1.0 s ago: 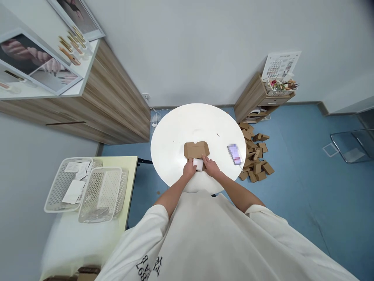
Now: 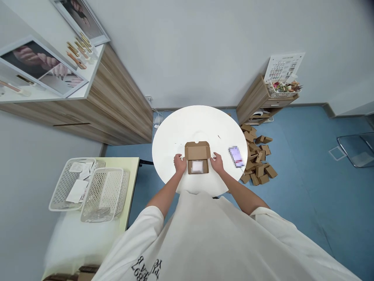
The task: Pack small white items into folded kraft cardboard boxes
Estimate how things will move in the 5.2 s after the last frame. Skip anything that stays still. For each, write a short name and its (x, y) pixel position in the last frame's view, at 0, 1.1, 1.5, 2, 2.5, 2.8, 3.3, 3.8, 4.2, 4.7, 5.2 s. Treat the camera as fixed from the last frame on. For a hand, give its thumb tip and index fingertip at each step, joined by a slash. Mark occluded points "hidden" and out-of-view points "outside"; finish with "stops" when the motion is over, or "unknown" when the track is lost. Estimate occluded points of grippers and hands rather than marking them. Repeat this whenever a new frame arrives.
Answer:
folded kraft cardboard box: (198, 159) (197, 159) (198, 158) (198, 157) (198, 157) (198, 157) (197, 160) (195, 168) (205, 164) (256, 166) (275, 159)
left hand: (184, 158)/(182, 155) (189, 170)/(189, 161) (191, 169)/(188, 156) (189, 158)/(188, 154) (188, 159)/(190, 154) (190, 167)/(190, 156) (189, 168)/(185, 154) (189, 175)/(186, 165) (198, 174)/(197, 161) (247, 177)/(250, 162) (263, 170)/(263, 157)
right hand: (211, 158)/(213, 152) (206, 165)/(206, 159) (208, 166)/(207, 154) (208, 158)/(207, 153) (208, 158)/(206, 153) (205, 164)/(206, 154) (206, 162)/(209, 154) (203, 175)/(205, 168) (213, 174)/(214, 166) (267, 177)/(269, 170) (276, 175)/(279, 166)

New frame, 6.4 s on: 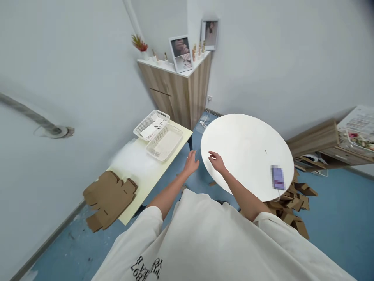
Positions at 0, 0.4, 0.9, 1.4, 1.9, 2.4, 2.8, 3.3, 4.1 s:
small clear plastic case: hidden hidden (155, 155) (154, 152) (185, 142) (227, 158) (233, 162) (232, 160) (224, 153)
left hand: (198, 160)/(197, 151) (159, 160)/(159, 152) (146, 159)/(147, 150) (146, 157)/(148, 151) (178, 143)/(179, 138) (222, 156)/(223, 155) (229, 163)/(231, 161) (227, 169)/(232, 165) (217, 165)/(219, 159)
right hand: (210, 157)/(209, 152) (171, 153)/(168, 151) (154, 152)/(155, 151) (158, 148)/(157, 147) (189, 141)/(189, 140) (234, 159)/(231, 157) (238, 166)/(236, 163) (234, 170)/(233, 164) (229, 165)/(226, 159)

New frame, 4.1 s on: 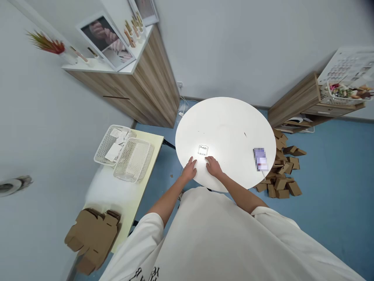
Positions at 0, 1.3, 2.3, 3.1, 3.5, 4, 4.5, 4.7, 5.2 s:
white foam wrapping sheet: (112, 191) (112, 191) (112, 191) (108, 191) (122, 199) (153, 196) (185, 179) (195, 168) (205, 150)
left hand: (196, 168)/(197, 160) (129, 214)/(131, 202) (128, 212)/(130, 205) (116, 211)/(120, 208) (125, 216)/(127, 213) (152, 202)/(155, 197) (183, 170)/(186, 168) (193, 157)/(196, 155) (219, 146)/(226, 142)
right hand: (208, 164)/(205, 157) (144, 209)/(142, 207) (138, 214)/(136, 211) (132, 211)/(133, 209) (128, 202)/(132, 197) (173, 191)/(170, 191) (211, 166)/(207, 167) (224, 161)/(219, 161) (231, 167)/(229, 162)

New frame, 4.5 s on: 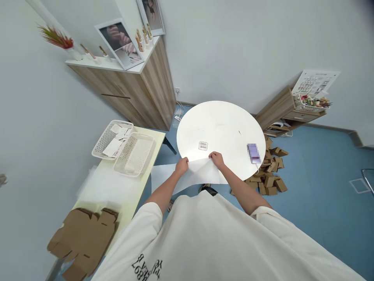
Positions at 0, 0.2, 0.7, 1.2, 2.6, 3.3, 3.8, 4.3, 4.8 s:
small clear plastic case: (203, 145) (203, 145) (203, 145) (203, 145) (219, 150) (219, 150) (218, 149) (217, 149) hidden
white foam wrapping sheet: (187, 173) (197, 162) (207, 146) (219, 136) (215, 143) (215, 143) (218, 139) stops
left hand: (186, 163)/(189, 161) (196, 150)/(198, 149) (219, 142)/(224, 138) (220, 143)/(225, 140) (215, 153)/(220, 150) (217, 156)/(219, 151) (213, 152)/(213, 153) (215, 156)/(220, 155) (215, 154)/(218, 150)
right hand: (214, 157)/(210, 158) (224, 153)/(220, 153) (230, 160)/(228, 155) (229, 156)/(231, 155) (224, 165)/(221, 161) (225, 161)/(223, 162) (223, 157)/(225, 155) (226, 152)/(226, 155) (227, 154)/(224, 150)

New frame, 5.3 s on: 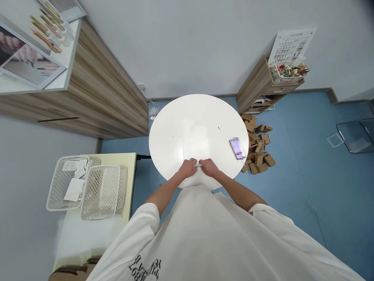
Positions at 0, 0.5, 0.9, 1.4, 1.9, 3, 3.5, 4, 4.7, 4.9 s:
white foam wrapping sheet: (196, 147) (196, 143) (195, 149) (197, 147) (196, 154) (191, 155) (188, 154) (188, 156) (192, 154) (193, 154)
left hand: (195, 167)/(197, 164) (194, 162)/(197, 152) (195, 170)/(196, 161) (194, 164)/(197, 153) (196, 168)/(196, 163) (191, 167)/(198, 160) (186, 168)/(192, 159) (185, 164)/(179, 162) (193, 161)/(194, 159) (192, 163)/(194, 158)
right hand: (203, 166)/(199, 165) (201, 156)/(199, 152) (201, 170)/(198, 163) (202, 158)/(201, 153) (202, 168)/(199, 163) (203, 161)/(207, 156) (197, 162)/(196, 159) (197, 164)/(194, 158) (199, 164)/(196, 157) (200, 166)/(195, 161)

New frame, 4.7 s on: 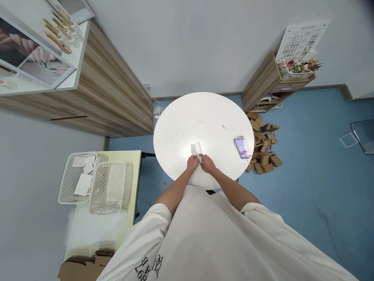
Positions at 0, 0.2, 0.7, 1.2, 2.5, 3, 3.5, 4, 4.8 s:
white foam wrapping sheet: (196, 152) (197, 152) (197, 152) (196, 152) (178, 153) stops
flat kraft cardboard box blank: (82, 269) (82, 269) (82, 269) (82, 269) (82, 269) (82, 269) (82, 269) (82, 269) (95, 268)
left hand: (197, 160)/(197, 157) (196, 162)/(198, 156) (194, 165)/(199, 156) (196, 158)/(195, 154) (173, 166)/(176, 156) (175, 189)/(174, 178) (149, 237)/(143, 227) outside outside
right hand: (203, 163)/(200, 155) (204, 165)/(199, 160) (206, 167)/(199, 161) (200, 159)/(197, 155) (183, 164)/(182, 154) (185, 184)/(182, 176) (156, 225)/(150, 219) outside outside

